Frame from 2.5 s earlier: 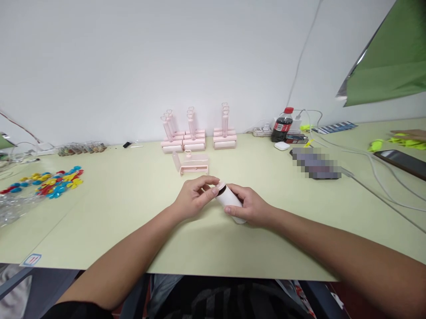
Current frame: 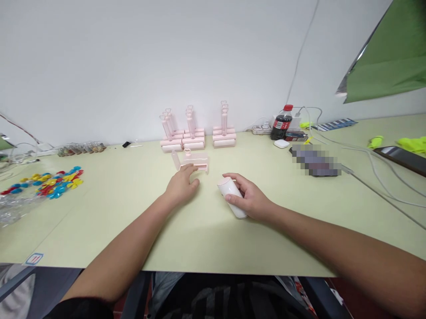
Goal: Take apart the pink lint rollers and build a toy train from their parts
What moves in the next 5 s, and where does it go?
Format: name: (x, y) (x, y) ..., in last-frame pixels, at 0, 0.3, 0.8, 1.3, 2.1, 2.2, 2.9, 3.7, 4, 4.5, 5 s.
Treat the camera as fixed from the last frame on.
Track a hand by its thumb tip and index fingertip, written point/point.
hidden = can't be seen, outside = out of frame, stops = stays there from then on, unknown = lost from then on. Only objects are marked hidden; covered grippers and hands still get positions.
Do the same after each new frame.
white lint paper roll: (232, 198) (232, 198) (233, 200) (226, 193) (228, 195) (229, 195) (227, 210) (231, 198) (232, 196) (233, 194) (228, 190)
pink roller head frame: (196, 167) (199, 169) (202, 180) (213, 181) (214, 181) (215, 182) (219, 198) (210, 193) (212, 191) (214, 191) (211, 184)
left hand: (196, 180)/(198, 169) (191, 176)/(190, 169) (200, 189)/(200, 185) (213, 185)/(219, 178) (217, 183)/(220, 178) (218, 185)/(219, 176) (228, 212)/(233, 188) (225, 201)/(217, 195) (223, 198)/(217, 193) (224, 195)/(218, 192) (222, 190)/(216, 181)
right hand: (225, 197)/(222, 179) (224, 198)/(221, 178) (225, 190)/(227, 183) (229, 179)/(232, 181) (241, 173)/(234, 179) (240, 174)/(228, 181) (231, 195)/(221, 213) (220, 209)/(223, 198) (220, 207)/(228, 195) (220, 203)/(231, 195) (222, 197)/(233, 196)

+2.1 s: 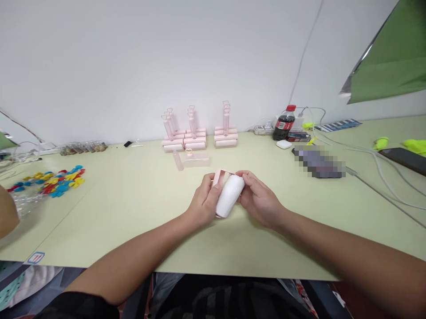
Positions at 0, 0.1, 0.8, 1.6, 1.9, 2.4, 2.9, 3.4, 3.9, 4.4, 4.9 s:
white lint paper roll: (230, 196) (231, 196) (228, 211) (233, 199) (233, 197) (235, 195) (230, 190) (229, 189) (229, 186) (235, 179) (244, 171)
pink roller head frame: (217, 182) (218, 182) (223, 200) (213, 194) (215, 192) (216, 192) (214, 185) (214, 183) (219, 187) (226, 184) (235, 174)
translucent pink handle tube: (178, 160) (178, 160) (178, 160) (178, 160) (178, 160) (178, 160) (178, 160) (178, 160) (178, 160) (176, 159) (212, 176)
left hand: (219, 184)/(221, 178) (220, 186)/(221, 177) (230, 213)/(235, 189) (227, 202)/(219, 196) (225, 199)/(218, 194) (226, 196)/(220, 193) (224, 191)/(218, 181) (223, 189)/(219, 181) (209, 176)/(208, 169) (183, 162)/(178, 154) (212, 184)/(214, 171)
right hand: (243, 174)/(236, 179) (242, 175)/(230, 181) (233, 196)/(222, 214) (222, 210)/(225, 199) (222, 207)/(229, 196) (222, 203)/(233, 195) (223, 198)/(234, 196) (224, 198)/(235, 197) (224, 194)/(232, 193) (232, 178)/(232, 187) (244, 167)/(233, 174)

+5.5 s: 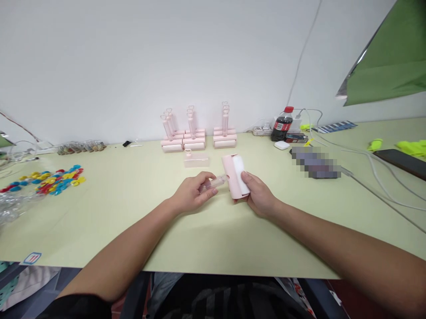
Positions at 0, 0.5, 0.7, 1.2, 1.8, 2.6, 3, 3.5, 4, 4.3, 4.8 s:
white lint paper roll: (241, 174) (237, 176) (236, 179) (241, 186) (246, 184) (254, 184) (253, 188) (254, 188) (252, 187) (250, 185) (259, 174)
pink roller head frame: (232, 177) (227, 181) (226, 182) (229, 188) (235, 181) (242, 182) (240, 186) (242, 186) (241, 185) (240, 185) (245, 177)
translucent pink handle tube: (216, 183) (213, 184) (212, 185) (214, 188) (217, 170) (218, 179) (217, 186) (219, 184) (219, 183) (218, 182) (224, 181)
pink heart-shaped handle cap: (188, 153) (188, 153) (188, 153) (188, 153) (186, 150) (196, 174) (197, 185) (199, 183) (200, 181) (200, 182) (207, 183)
left hand: (215, 190)/(215, 180) (213, 190)/(214, 181) (213, 191)/(214, 183) (218, 197)/(221, 186) (191, 152)/(189, 143) (200, 173)/(196, 179) (201, 185)/(194, 194) (202, 179)/(197, 191) (203, 177)/(200, 190) (203, 180)/(198, 190) (208, 180)/(207, 192)
right hand: (239, 171)/(232, 179) (230, 183)/(230, 180) (225, 188)/(228, 183) (249, 187)/(221, 182) (245, 175)/(231, 171) (250, 179)/(236, 175) (247, 184)/(235, 180) (248, 184)/(236, 179) (246, 181)/(235, 179) (242, 175)/(234, 179) (258, 160)/(232, 162)

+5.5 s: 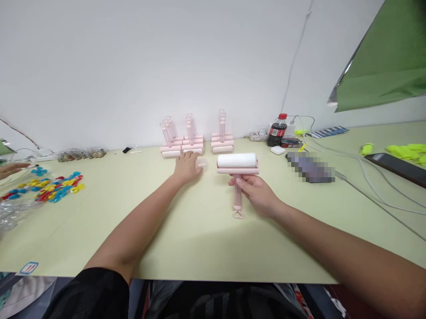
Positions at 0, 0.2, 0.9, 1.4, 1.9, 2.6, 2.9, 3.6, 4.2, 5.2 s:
white lint paper roll: (237, 160) (228, 166) (222, 171) hidden hidden hidden hidden hidden hidden hidden
pink roller head frame: (238, 171) (232, 175) (228, 180) (220, 179) (237, 166) (240, 141) (238, 141) stops
translucent pink handle tube: (238, 191) (240, 198) (242, 202) (235, 172) (248, 153) (244, 124) (238, 124) stops
pink heart-shaped handle cap: (238, 213) (248, 218) (257, 222) (247, 163) (259, 141) (246, 113) (239, 114) stops
clear pink roller cover: (197, 163) (200, 162) (221, 172) (220, 185) (232, 169) (242, 146) (239, 146) stops
pink lint roller frame with heart handle: (192, 144) (192, 144) (192, 144) (192, 144) (192, 144) (192, 144) (192, 144) (191, 145) (207, 158) (199, 164)
clear pink roller cover: (194, 152) (194, 152) (194, 152) (194, 152) (194, 152) (194, 152) (194, 152) (194, 153) (224, 163) (227, 159)
white lint paper roll: hidden hidden hidden hidden hidden hidden hidden hidden (222, 163) (213, 169)
left hand: (201, 167)/(199, 157) (202, 165)/(200, 157) (225, 179)/(222, 163) (224, 184)/(221, 176) (235, 196)/(230, 175) (228, 197)/(230, 194) (228, 195)/(231, 195) (195, 138)/(191, 139) (202, 149)/(200, 159) (195, 155)/(194, 166)
right hand: (234, 179)/(232, 180) (232, 181)/(230, 188) (227, 186)/(227, 193) (229, 186)/(229, 175) (240, 163)/(241, 159) (242, 138)/(243, 135) (237, 137)/(239, 134) (241, 158)/(244, 152) (218, 168)/(217, 160) (237, 161)/(231, 152)

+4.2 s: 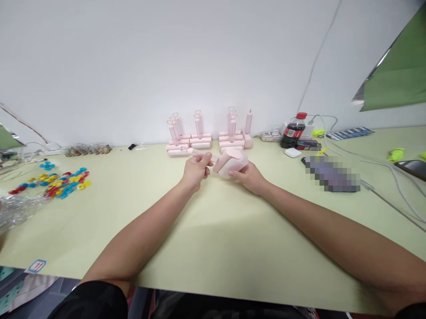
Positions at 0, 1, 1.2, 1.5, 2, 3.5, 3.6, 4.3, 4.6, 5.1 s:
pink lint roller frame with heart handle: (217, 160) (209, 167) (212, 168) (228, 181) (222, 198) (232, 200) (233, 199) (229, 200) (232, 200) (241, 207)
white lint paper roll: (232, 166) (223, 172) (228, 171) (245, 183) (239, 188) (233, 178) (234, 178) (232, 179) (233, 178) (227, 177)
left hand: (212, 150)/(209, 160) (205, 157)/(202, 167) (205, 157)/(206, 167) (237, 187)/(227, 198) (235, 195)/(234, 181) (228, 176)/(222, 172) (226, 176)/(222, 175) (223, 176)/(218, 172) (223, 177)/(217, 172) (217, 168)/(210, 167)
right hand: (228, 171)/(227, 161) (247, 162)/(240, 152) (242, 166)/(237, 153) (235, 188)/(235, 177) (231, 196)/(230, 184) (238, 173)/(236, 177) (242, 173)/(236, 173) (245, 181)/(237, 172) stops

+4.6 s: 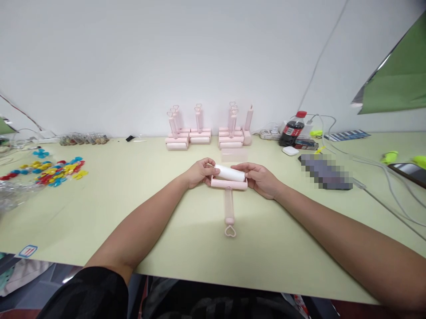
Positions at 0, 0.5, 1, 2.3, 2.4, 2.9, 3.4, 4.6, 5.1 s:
pink lint roller frame with heart handle: (228, 194) (237, 201) (240, 199) stops
white lint paper roll: (230, 174) (225, 172) (225, 170) (254, 145) (257, 142) (255, 150) stops
pink round end cap: hidden (209, 166) (207, 164) (224, 171) (224, 172) (220, 177) (220, 177) (230, 171) (231, 170)
left hand: (221, 172)/(215, 167) (215, 163)/(208, 162) (216, 161)/(208, 160) (227, 177)/(229, 170) (229, 171)/(231, 163) (224, 161)/(231, 153) (223, 166)/(225, 162) (225, 175)/(228, 178) (225, 172)/(228, 174)
right hand: (243, 177)/(235, 169) (240, 176)/(235, 168) (240, 180)/(236, 169) (263, 138)/(265, 132) (263, 135)/(264, 128) (252, 144)/(251, 142) (252, 150)/(249, 148) (236, 179)/(239, 182) (236, 178)/(237, 181)

